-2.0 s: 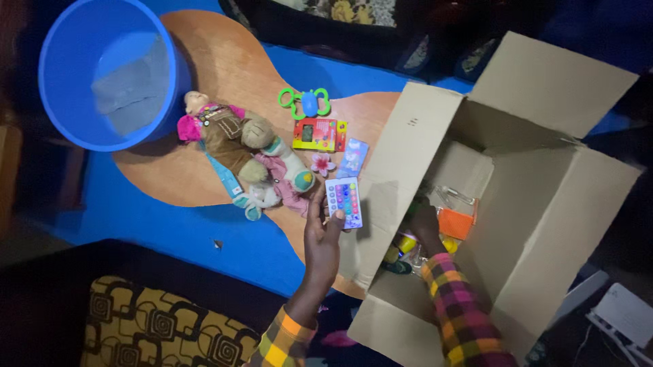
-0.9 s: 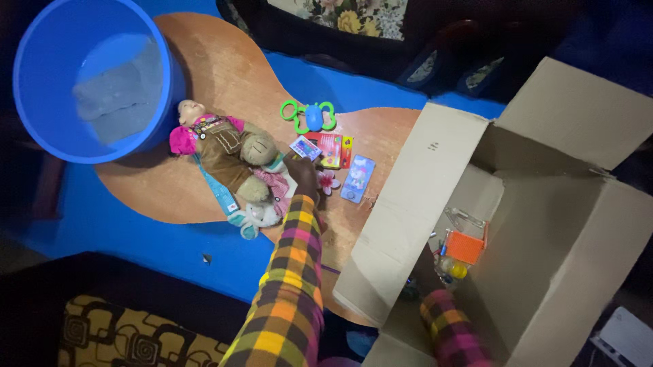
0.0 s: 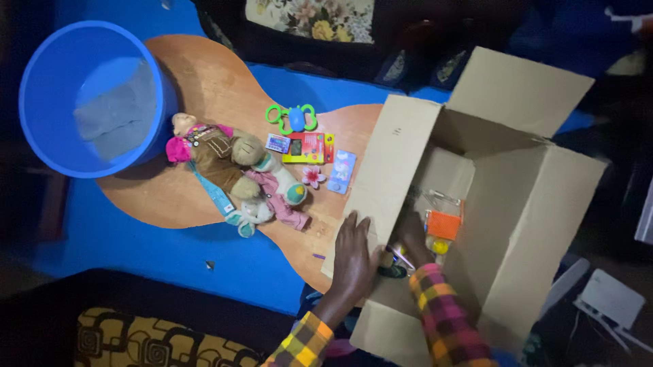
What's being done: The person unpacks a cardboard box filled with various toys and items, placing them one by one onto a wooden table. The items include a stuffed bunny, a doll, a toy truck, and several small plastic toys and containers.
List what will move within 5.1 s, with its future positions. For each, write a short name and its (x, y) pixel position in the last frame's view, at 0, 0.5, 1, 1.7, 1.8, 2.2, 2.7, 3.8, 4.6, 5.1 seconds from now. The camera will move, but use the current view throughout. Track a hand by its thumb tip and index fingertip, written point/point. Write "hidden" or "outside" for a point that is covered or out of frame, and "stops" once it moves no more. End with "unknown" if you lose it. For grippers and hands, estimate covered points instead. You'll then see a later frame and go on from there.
green and white toy flip phone: hidden (418, 245) (353, 247) (267, 133) (260, 129) stops
small clear bottle with pale cap: hidden hidden hidden hidden hidden hidden hidden (399, 256) (356, 258) (354, 254)
long thin pink stick: (401, 257) (401, 257) (401, 257) (401, 257) (401, 257) (401, 257) (401, 257) (401, 257) (401, 257) (434, 254)
left hand: (379, 249)/(364, 220) (415, 257)/(406, 224) (352, 238)/(355, 232) (279, 131)/(272, 130) (274, 129)/(264, 130) (288, 144)/(281, 146) (328, 215)/(327, 199) (411, 254)/(411, 243) (370, 257)/(370, 245) (363, 250)/(369, 239)
right hand: (396, 215)/(404, 201) (431, 252)/(431, 223) (387, 250)/(372, 240) (392, 248)/(394, 242) (391, 248)/(393, 243) (390, 248)/(392, 244) (387, 244)/(390, 240) (434, 257)/(422, 252) (374, 237)/(379, 228) (402, 221)/(410, 210)

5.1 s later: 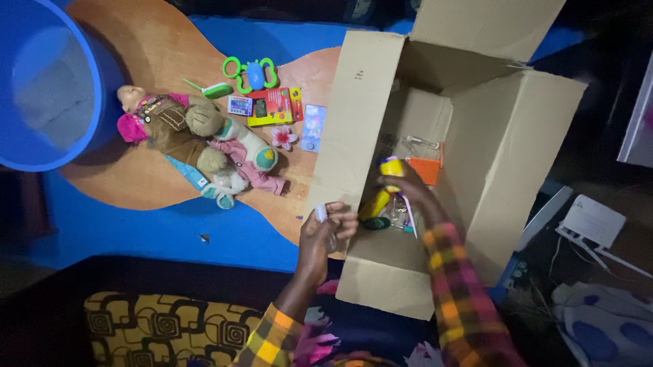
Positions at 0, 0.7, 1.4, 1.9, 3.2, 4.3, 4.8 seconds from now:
small clear bottle with pale cap: (325, 223) (352, 224) (274, 179) hidden (300, 160) stops
short yellow container: (392, 171) (406, 214) (302, 151) (315, 143) (300, 134) stops
dark blue tube: hidden (382, 209) (286, 172) (307, 184) (298, 151) stops
long thin pink stick: (409, 214) (391, 254) (306, 201) hidden hidden hidden hidden
yellow glue bottle with red nozzle: (375, 204) (375, 204) (375, 204) (375, 204) (375, 204) (384, 181) (390, 197)
left hand: (334, 218)/(341, 205) (360, 219)/(372, 188) (271, 169)/(273, 161) (302, 174)/(298, 173) (364, 214)/(380, 197) (381, 219)/(375, 194) (404, 213)/(383, 195)
right hand: (382, 179)/(391, 165) (408, 224)/(381, 204) (288, 160)/(304, 149) (302, 150)/(326, 145) (399, 197)/(401, 201) (379, 175)/(397, 160) (407, 168)/(405, 166)

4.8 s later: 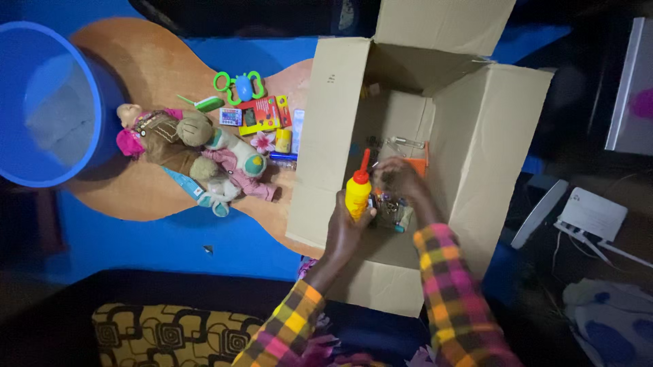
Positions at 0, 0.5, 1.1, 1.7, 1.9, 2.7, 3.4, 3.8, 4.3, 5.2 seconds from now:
yellow glue bottle with red nozzle: (358, 194) (336, 197) (339, 196) (334, 197) (322, 201) (177, 181) (141, 156) (159, 95) (172, 93) (174, 85)
dark teal bottle with white label: hidden hidden hidden (369, 182) (344, 186) (220, 140) hidden hidden hidden hidden
left hand: (374, 210)/(355, 194) (360, 213)/(348, 196) (360, 211)/(351, 195) (357, 209)/(345, 187) (349, 212)/(337, 190) (218, 186)/(211, 178) (171, 161)/(161, 157) (177, 100)/(156, 97) (188, 100)/(173, 90) (265, 164)/(226, 147)
right hand: (381, 168)/(380, 167) (350, 211)/(354, 198) (362, 186)/(357, 192) (404, 185)/(396, 173) (373, 193)/(364, 176) (242, 150)/(246, 141) (239, 142)/(241, 130) (310, 181)/(312, 174) (392, 210)/(390, 205) (430, 180)/(429, 169)

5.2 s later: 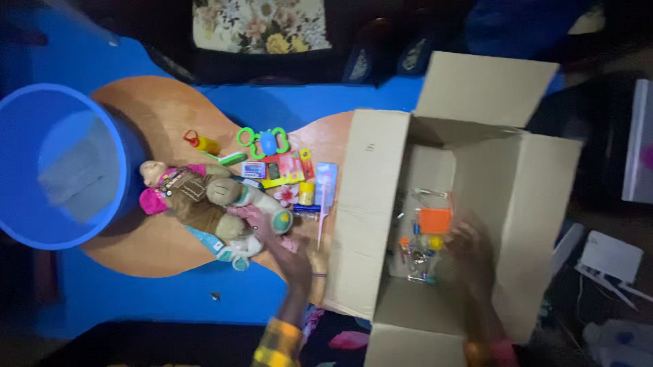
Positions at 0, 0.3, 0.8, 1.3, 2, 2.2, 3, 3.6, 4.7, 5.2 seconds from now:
orange square comb: (435, 220) (435, 220) (422, 224) (412, 232) (413, 303) (403, 326) (363, 311) (265, 190) (271, 175) (272, 185)
clear glass vial: (431, 195) (431, 195) (431, 195) (431, 195) (427, 199) (415, 195) (416, 205) (293, 180) hidden (307, 231)
left hand: (305, 232)/(265, 215) (433, 292)/(439, 270) (405, 281)/(408, 263) (393, 268)/(392, 252) (428, 302)/(403, 265) (416, 325)/(397, 288) (365, 312)/(371, 292) (263, 180)/(256, 177) (287, 185)/(265, 170) (345, 249)/(348, 233)
right hand: (463, 238)/(460, 226) (445, 226)/(449, 213) (426, 221)/(430, 216) (419, 232)/(422, 229) (428, 215)/(432, 207) (423, 204)/(425, 189) (409, 211)/(419, 195) (288, 191)/(289, 183) (286, 215)/(287, 199) (445, 238)/(446, 229)

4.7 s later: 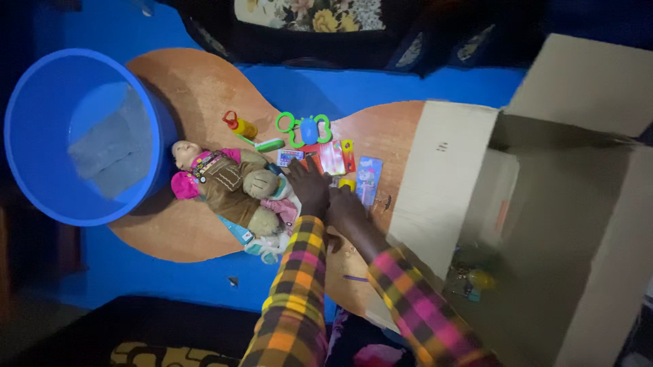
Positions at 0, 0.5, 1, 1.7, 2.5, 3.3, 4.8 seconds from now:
small clear jar with yellow lid: (481, 279) (481, 279) (468, 281) (449, 285) (422, 303) (436, 307) (331, 231)
small blue batteries: (460, 246) (460, 246) (460, 246) (460, 246) hidden (435, 249) (339, 207)
left hand: (327, 175)/(306, 156) (402, 255)/(408, 238) (468, 300)/(459, 278) (471, 307)/(453, 276) (452, 319)/(424, 291) (460, 321)/(432, 293) (343, 229)/(331, 227)
right hand: (329, 207)/(331, 191) (503, 250)/(504, 240) (457, 260)/(462, 256) (483, 254)/(477, 250) (455, 260)/(462, 249) (443, 255)/(445, 249) (336, 191)/(342, 202)

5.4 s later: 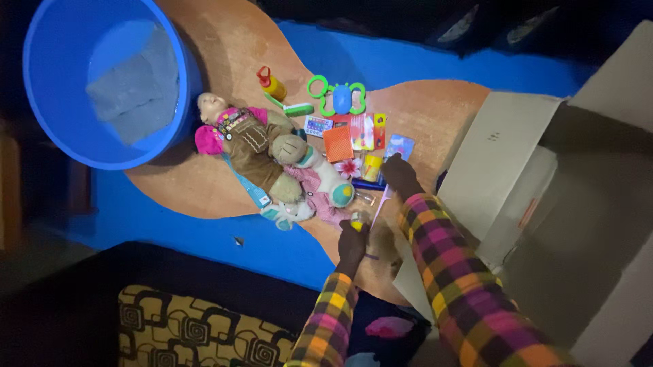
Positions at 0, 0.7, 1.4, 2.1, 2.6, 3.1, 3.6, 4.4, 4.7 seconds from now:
small clear jar with yellow lid: (358, 221) (356, 216) (374, 214) stops
small tube with white cap: hidden hidden hidden (505, 269) (483, 270) (563, 312) (513, 302) stops
left hand: (367, 223)/(349, 223) (368, 218)/(341, 212) (367, 243)/(351, 222) (479, 301)/(493, 289) (484, 302)/(494, 287) (495, 298)/(482, 260) (459, 280)/(448, 272) (461, 281)/(452, 274) (462, 276)/(450, 269)
right hand: (384, 166)/(395, 161) (388, 161)/(394, 158) (538, 216)/(524, 198) (480, 237)/(483, 225) (454, 239)/(465, 231) (483, 261)/(475, 257) (441, 229)/(452, 224) (433, 235)/(441, 221) (452, 226)/(452, 226)

